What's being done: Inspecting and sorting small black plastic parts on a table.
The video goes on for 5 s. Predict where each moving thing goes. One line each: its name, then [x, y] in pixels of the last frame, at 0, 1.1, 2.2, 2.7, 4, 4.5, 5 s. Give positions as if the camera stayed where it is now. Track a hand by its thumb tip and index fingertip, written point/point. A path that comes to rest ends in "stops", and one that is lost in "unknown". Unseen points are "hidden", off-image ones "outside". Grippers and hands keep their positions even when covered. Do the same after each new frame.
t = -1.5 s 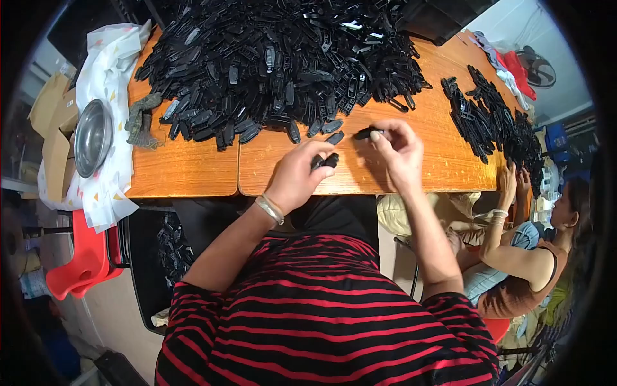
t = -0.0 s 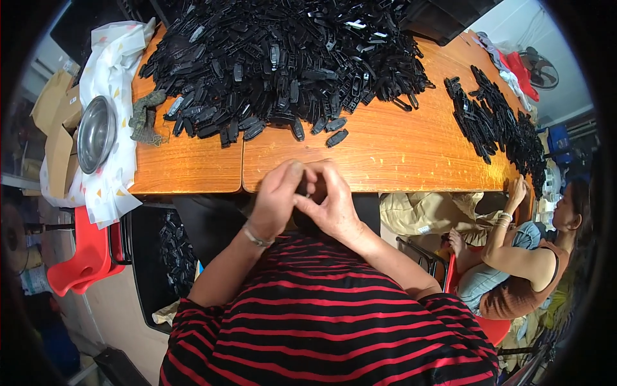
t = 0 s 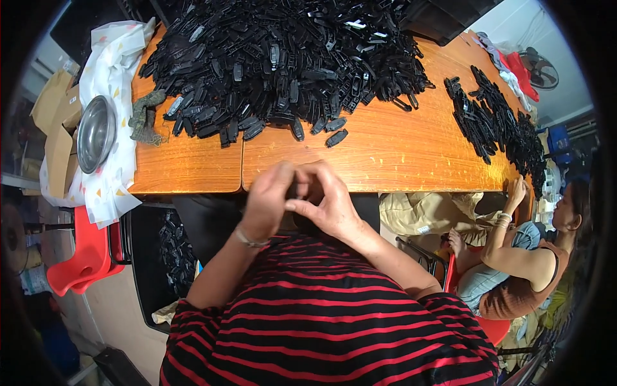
black plastic clip body: [336, 138] [317, 157] [322, 141] [318, 144] hidden hidden hidden
black plastic clip body: [335, 124] [335, 124] [335, 124] [335, 124] [335, 124] [340, 132] [329, 146]
black plastic loop frame: [402, 104] [402, 104] [402, 104] [402, 104] [402, 104] [398, 112] [360, 136]
left hand: [283, 165]/[295, 182] [317, 165]/[316, 153] [319, 144]/[319, 132] [316, 147]/[316, 133] [340, 143]/[342, 146] [327, 133]/[327, 131] [341, 145]/[335, 138]
right hand: [296, 196]/[306, 168] [343, 131]/[346, 128] [338, 146]/[338, 133] [334, 148]/[340, 132] [353, 161]/[354, 140] [399, 117]/[402, 109] [360, 145]/[360, 127]

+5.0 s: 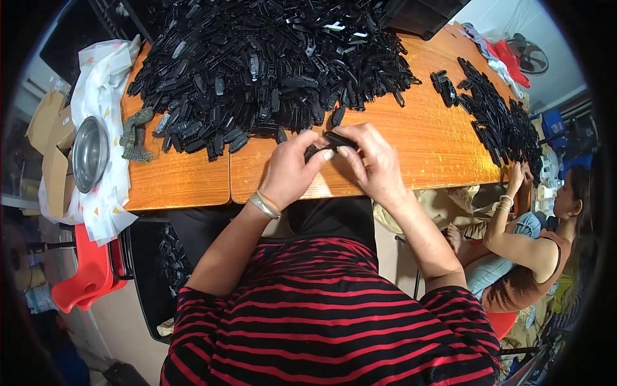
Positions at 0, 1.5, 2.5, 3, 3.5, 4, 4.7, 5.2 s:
black plastic loop frame: [340, 141] [326, 154] hidden hidden hidden hidden hidden hidden
black plastic clip body: hidden hidden hidden hidden [341, 121] [338, 133] [324, 132] [319, 140]
black plastic loop frame: hidden hidden hidden hidden [365, 130] [347, 125] [338, 133] [331, 146]
left hand: [327, 150]/[320, 143] [314, 154]/[316, 135] [160, 222]/[159, 227] [322, 137]/[320, 121] [333, 126]/[330, 123] [334, 144]/[335, 134] [324, 140]/[325, 123] [323, 146]/[327, 136]
right hand: [346, 149]/[344, 131] [327, 164]/[329, 149] [341, 133]/[343, 124] [364, 98]/[356, 89] [360, 137]/[374, 133] [342, 136]/[350, 136] [337, 145]/[343, 130] [326, 157]/[335, 142]

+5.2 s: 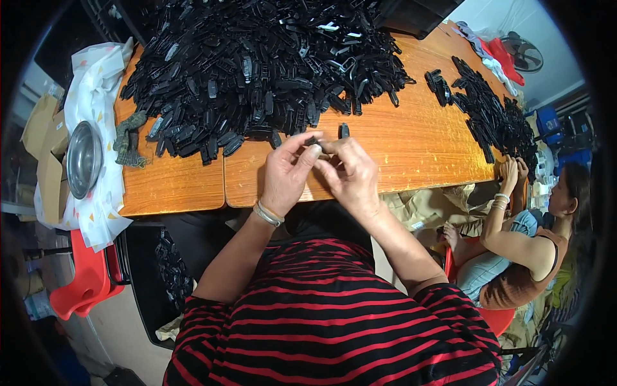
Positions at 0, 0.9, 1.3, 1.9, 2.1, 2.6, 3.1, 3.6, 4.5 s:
black plastic clip body: [344, 131] [344, 131] [344, 150] [339, 148] [337, 142] [325, 130] [329, 135] [317, 167] hidden
black plastic loop frame: hidden hidden hidden [360, 112] [370, 106] [345, 131] [340, 140] hidden hidden
left hand: [317, 148]/[321, 138] [334, 137]/[341, 131] [331, 145]/[329, 142] [333, 155]/[332, 146] [334, 148]/[335, 138] [329, 135]/[330, 122] [330, 142]/[332, 126] [312, 144]/[322, 160] [310, 194]/[305, 189]
right hand: [319, 159]/[328, 144] [367, 97]/[362, 82] [374, 109]/[369, 99] [367, 118]/[367, 109] [370, 113]/[371, 106] [345, 144]/[350, 130] [339, 151]/[345, 138] [302, 178]/[315, 148] [299, 202]/[297, 165]

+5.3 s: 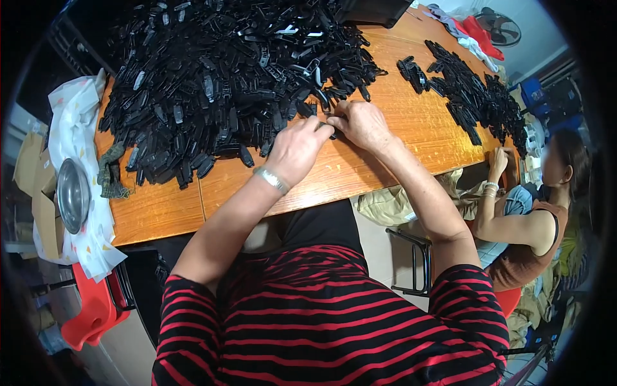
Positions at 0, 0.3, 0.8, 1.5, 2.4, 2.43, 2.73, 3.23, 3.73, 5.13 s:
black plastic clip body: [333, 133] [335, 130] [317, 127] [311, 146] hidden hidden hidden hidden hidden hidden
black plastic loop frame: hidden [345, 117] [332, 127] [322, 152] hidden hidden hidden hidden hidden hidden
black plastic clip body: [336, 121] [336, 121] [336, 121] [336, 121] [349, 127] [351, 125] [349, 131] [320, 142] [309, 138] [248, 202]
black plastic loop frame: [352, 121] [352, 121] [352, 121] [352, 121] [357, 118] [359, 117] [363, 117] [336, 140] [339, 138] hidden
left hand: [319, 141]/[326, 132] [327, 130]/[327, 122] [313, 128]/[317, 118] [313, 152]/[317, 135] [341, 128]/[342, 118] [343, 128]/[343, 117] [343, 137]/[339, 129] [331, 141]/[329, 133] [305, 136]/[310, 125] [237, 185]/[247, 196]
right hand: [331, 118]/[340, 113] [343, 123]/[352, 115] [332, 136]/[339, 121] [310, 158]/[322, 138] [363, 125]/[362, 115] [363, 126]/[361, 117] [368, 128]/[366, 113] [338, 143]/[337, 134] [337, 146]/[336, 140] [267, 206]/[262, 180]

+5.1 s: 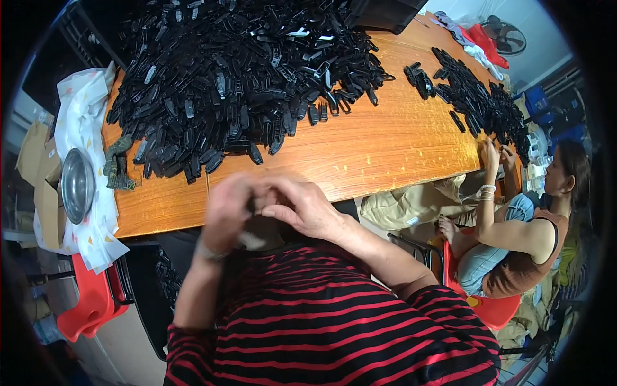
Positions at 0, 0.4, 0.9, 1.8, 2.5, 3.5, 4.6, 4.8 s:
black plastic clip body: [313, 114] [313, 114] [322, 111] [304, 125] [298, 131] hidden hidden hidden
black plastic loop frame: [344, 104] [337, 108] [330, 112] [318, 122] [310, 135] hidden hidden hidden
black plastic loop frame: hidden hidden hidden hidden hidden [337, 127] [344, 154] [342, 148]
left hand: [242, 183]/[252, 195] [170, 209]/[168, 203] [310, 117]/[310, 114] [309, 136]/[308, 122] [299, 139]/[298, 119] [311, 118]/[301, 120] [312, 140]/[307, 126] [313, 144]/[307, 127]
right hand: [271, 205]/[267, 179] [347, 110]/[348, 104] [330, 117]/[340, 110] [317, 133]/[319, 125] [310, 144]/[313, 130] [342, 139]/[340, 127] [347, 157]/[353, 149] [344, 153]/[351, 146]

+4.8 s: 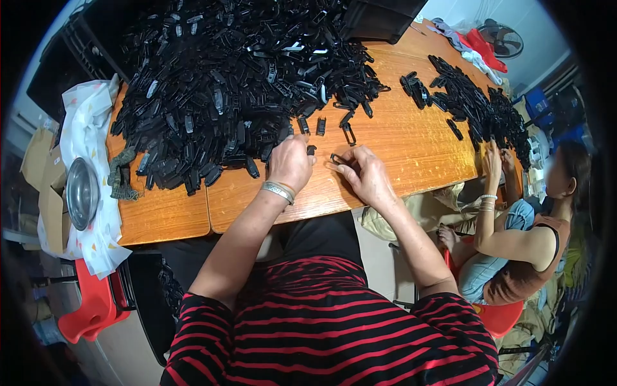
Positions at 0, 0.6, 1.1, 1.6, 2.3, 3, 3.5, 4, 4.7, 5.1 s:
black plastic loop frame: [339, 160] [325, 150] [320, 165] hidden hidden hidden hidden hidden hidden hidden
black plastic clip body: [304, 125] [304, 125] [304, 125] [304, 125] [301, 125] [315, 146] [295, 141] [295, 153] hidden hidden
black plastic loop frame: [349, 134] [349, 134] [349, 134] [349, 134] [342, 123] [334, 127] [306, 140] [305, 162] hidden hidden
left hand: [310, 157]/[305, 140] [311, 155]/[313, 147] [313, 164]/[312, 149] [268, 182]/[277, 194] [284, 141]/[294, 134] [316, 154]/[313, 139] [294, 144]/[295, 129] [300, 159]/[301, 145] [310, 137]/[318, 146] [325, 130]/[313, 121]
right hand: [341, 166]/[348, 158] [325, 160]/[328, 151] [314, 170]/[320, 157] [267, 210]/[270, 184] [341, 132]/[348, 123] [338, 132]/[347, 120] [307, 153]/[311, 136] [301, 169]/[306, 154] [315, 172]/[318, 151] [352, 127]/[350, 117]

